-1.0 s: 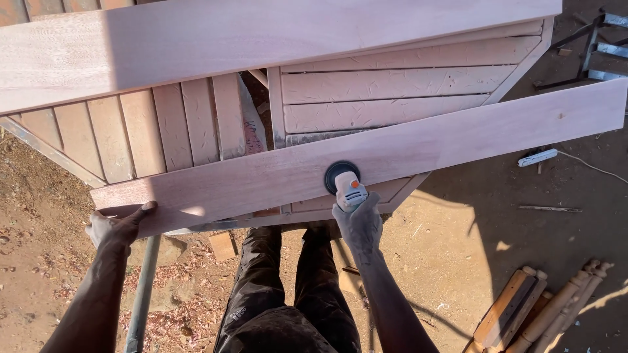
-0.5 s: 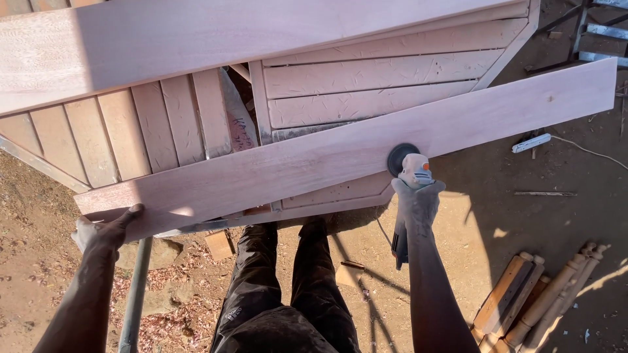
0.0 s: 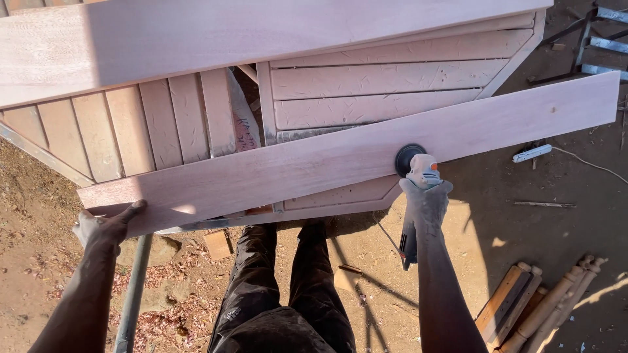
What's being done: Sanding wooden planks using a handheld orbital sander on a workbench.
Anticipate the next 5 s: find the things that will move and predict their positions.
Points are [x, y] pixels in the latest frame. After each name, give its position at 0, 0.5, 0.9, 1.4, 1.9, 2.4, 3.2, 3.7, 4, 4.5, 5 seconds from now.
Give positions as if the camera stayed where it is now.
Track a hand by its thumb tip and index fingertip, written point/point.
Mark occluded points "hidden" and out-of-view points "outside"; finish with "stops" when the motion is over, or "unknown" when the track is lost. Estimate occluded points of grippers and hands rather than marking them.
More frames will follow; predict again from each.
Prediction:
white handheld sander with black disc: [420, 170] [296, 190] [358, 175] [291, 190] [294, 174] [352, 146] [382, 149] [316, 155] [352, 158] [377, 152] [278, 172]
right hand: [400, 186]/[430, 188] [294, 207]/[320, 193] [340, 193]/[373, 186] [289, 208]/[316, 194] [290, 194]/[319, 180] [334, 165]/[368, 156] [359, 164]/[394, 161] [309, 178]/[336, 161] [336, 176]/[369, 171] [354, 168]/[389, 163] [280, 193]/[303, 171]

